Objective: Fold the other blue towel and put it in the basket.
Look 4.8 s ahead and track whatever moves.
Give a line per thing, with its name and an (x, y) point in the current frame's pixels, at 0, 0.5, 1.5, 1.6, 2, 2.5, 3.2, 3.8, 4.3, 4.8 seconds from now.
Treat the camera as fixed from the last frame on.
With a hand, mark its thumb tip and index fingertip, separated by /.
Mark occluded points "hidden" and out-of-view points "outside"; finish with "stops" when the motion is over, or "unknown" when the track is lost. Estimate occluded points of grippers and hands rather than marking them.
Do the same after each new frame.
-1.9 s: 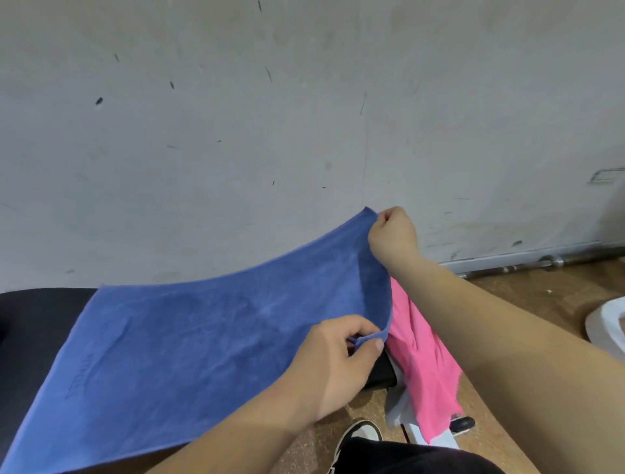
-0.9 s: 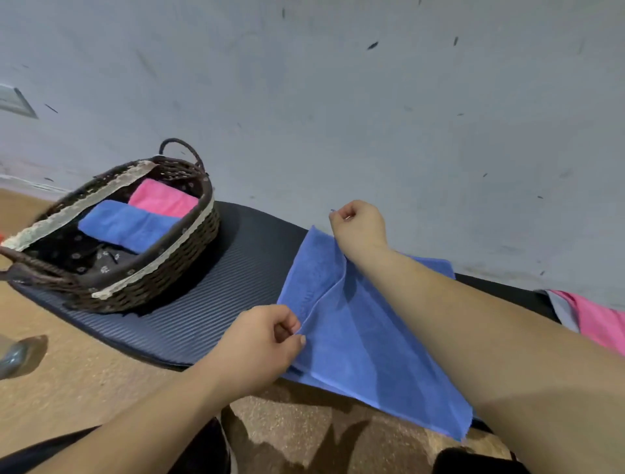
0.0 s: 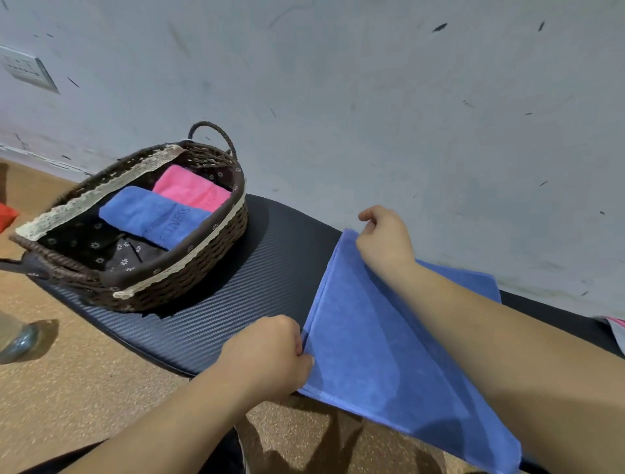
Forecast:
blue towel: (400, 347) (402, 348) (402, 338) (402, 336) (414, 339) (447, 347) (460, 342) (476, 351) (480, 362) (479, 356)
left hand: (307, 350)/(288, 354) (316, 341)/(296, 349) (387, 387)/(372, 317) (387, 383)/(372, 317) (380, 337)/(388, 294) (420, 357)/(419, 308) (432, 406)/(437, 347) (416, 388)/(399, 380) (385, 399)/(395, 400) (386, 395)/(393, 401)
right hand: (373, 229)/(362, 218) (350, 273)/(354, 245) (440, 297)/(449, 272) (446, 295)/(455, 271) (464, 321)/(495, 300) (487, 376)/(506, 352) (466, 395)/(469, 341) (499, 450)/(475, 384) (581, 446)/(562, 417) (577, 470)/(562, 450)

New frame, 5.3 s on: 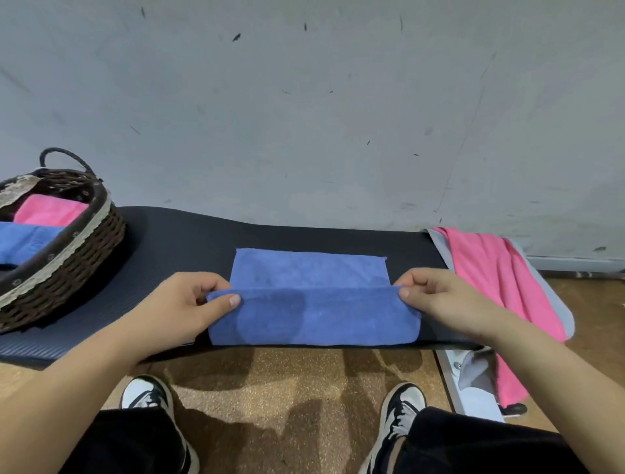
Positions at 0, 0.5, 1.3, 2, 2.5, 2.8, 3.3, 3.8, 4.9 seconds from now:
blue towel: (312, 301) (313, 278) (307, 275) (279, 267) (332, 280) (338, 277) (335, 275) stops
left hand: (237, 297)/(231, 307) (247, 249)/(249, 255) (260, 261)/(250, 251) (246, 226)/(238, 230) (346, 246)/(335, 248) (334, 257)/(339, 247) (334, 294)/(340, 267) (315, 278)/(304, 261) (334, 289)/(339, 263)
right hand: (400, 293)/(400, 301) (375, 255)/(376, 260) (352, 259)/(354, 246) (319, 273)/(322, 251) (358, 255)/(355, 276) (352, 264)/(359, 279) (356, 266)/(361, 245) (342, 294)/(340, 260) (338, 307)/(344, 255)

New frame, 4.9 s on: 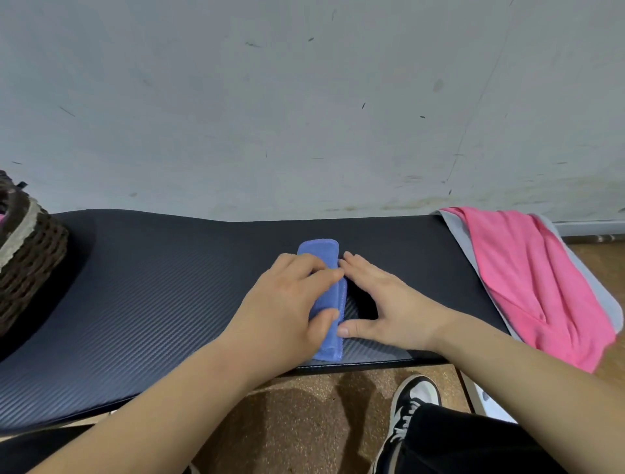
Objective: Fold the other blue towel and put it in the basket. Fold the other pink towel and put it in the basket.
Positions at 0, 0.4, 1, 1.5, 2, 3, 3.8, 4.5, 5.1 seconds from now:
blue towel: (325, 298) (331, 303) (312, 298) (198, 317) outside outside outside stops
pink towel: (532, 283) (532, 283) (532, 283) (532, 283) (532, 283) (532, 283) (532, 283) (532, 283) (575, 271)
left hand: (329, 310)/(334, 274) (346, 324)/(343, 279) (299, 328)/(306, 268) (160, 361)/(145, 316) outside outside outside (349, 293)/(366, 245) (417, 328)/(422, 305)
right hand: (336, 328)/(341, 256) (364, 280)/(344, 250) (326, 312)/(302, 257) (216, 340)/(225, 305) outside outside outside (412, 255)/(417, 243) (494, 287)/(497, 282)

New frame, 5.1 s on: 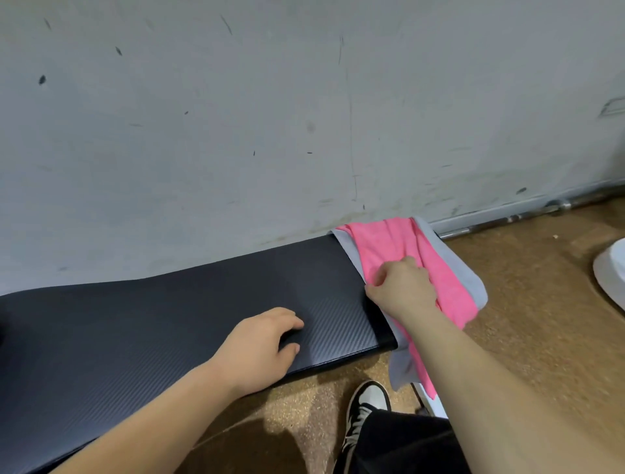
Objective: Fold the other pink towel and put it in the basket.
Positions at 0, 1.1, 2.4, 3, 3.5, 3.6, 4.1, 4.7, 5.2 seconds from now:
pink towel: (410, 264) (387, 303) (240, 314) (237, 337) (194, 343) (181, 344) (199, 348) (200, 350) (170, 344)
left hand: (299, 340)/(307, 318) (232, 193)/(235, 194) (96, 322)/(91, 301) (109, 336)/(62, 340) (8, 385)/outside outside (5, 349)/(23, 342) (89, 339)/(80, 303) (65, 376)/(47, 339)
right hand: (370, 288)/(376, 283) (321, 245)/(338, 255) (183, 268)/(189, 272) (176, 304)/(201, 294) (193, 275)/(201, 267) (190, 278)/(199, 264) (212, 267)/(202, 261) (176, 308)/(187, 284) (135, 395)/(150, 327)

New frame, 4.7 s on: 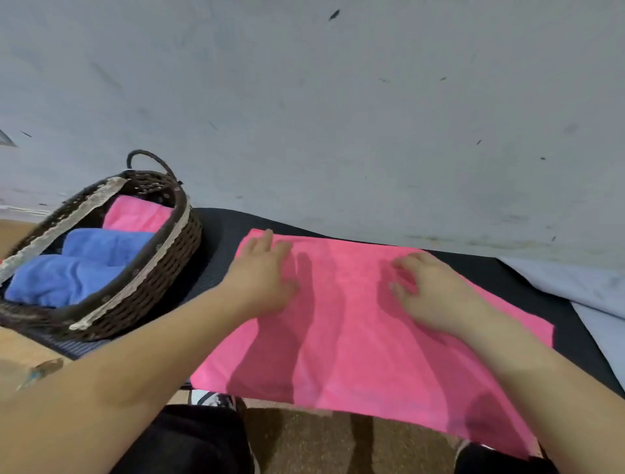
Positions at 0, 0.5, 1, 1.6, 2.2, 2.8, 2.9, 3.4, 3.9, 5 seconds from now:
pink towel: (361, 327) (338, 313) (337, 320) (384, 318) (374, 306) (385, 295) (393, 291) (488, 365) (370, 327) (394, 318)
left hand: (296, 280)/(289, 242) (274, 307)/(258, 264) (391, 301)/(382, 282) (500, 280)/(507, 285) (494, 309)/(485, 271) (518, 278)/(501, 266) (508, 275)/(501, 269) (563, 245)/(569, 244) (361, 224)/(363, 205) (336, 307)/(330, 302)
right hand: (389, 286)/(392, 264) (341, 358)/(352, 293) (481, 335)/(530, 358) (500, 335)/(523, 352) (536, 344)/(535, 325) (545, 374)/(542, 344) (560, 377)/(555, 365) outside (408, 302)/(398, 302) (410, 354)/(429, 295)

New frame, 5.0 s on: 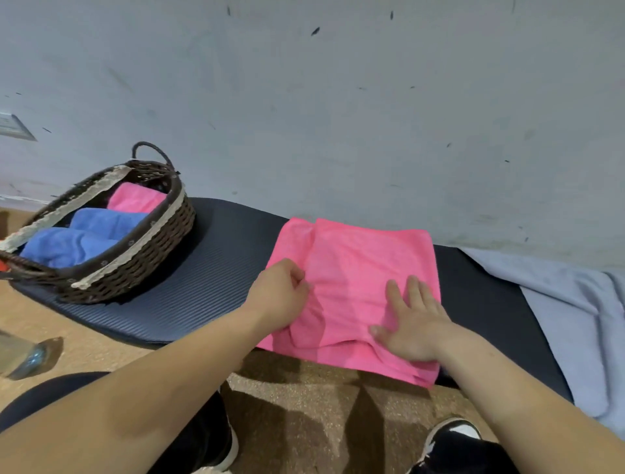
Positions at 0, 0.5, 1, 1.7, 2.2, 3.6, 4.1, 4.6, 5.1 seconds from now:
pink towel: (356, 293) (356, 287) (337, 288) (327, 299) (325, 296) (317, 297) (331, 289) (364, 282) (364, 287)
left hand: (305, 281)/(301, 277) (301, 301)/(298, 280) (259, 301)/(260, 286) (267, 291)/(256, 287) (263, 286)/(248, 290) (231, 258)/(236, 248) (328, 295)/(317, 260) (346, 328)/(355, 286) (317, 350)/(322, 318)
right hand: (369, 324)/(391, 276) (345, 331)/(348, 333) (301, 331)/(303, 313) (311, 233)/(314, 226) (318, 217)/(317, 222) (344, 290)/(374, 269) (368, 294)/(383, 264) (378, 331)/(384, 290) (388, 342)/(389, 307)

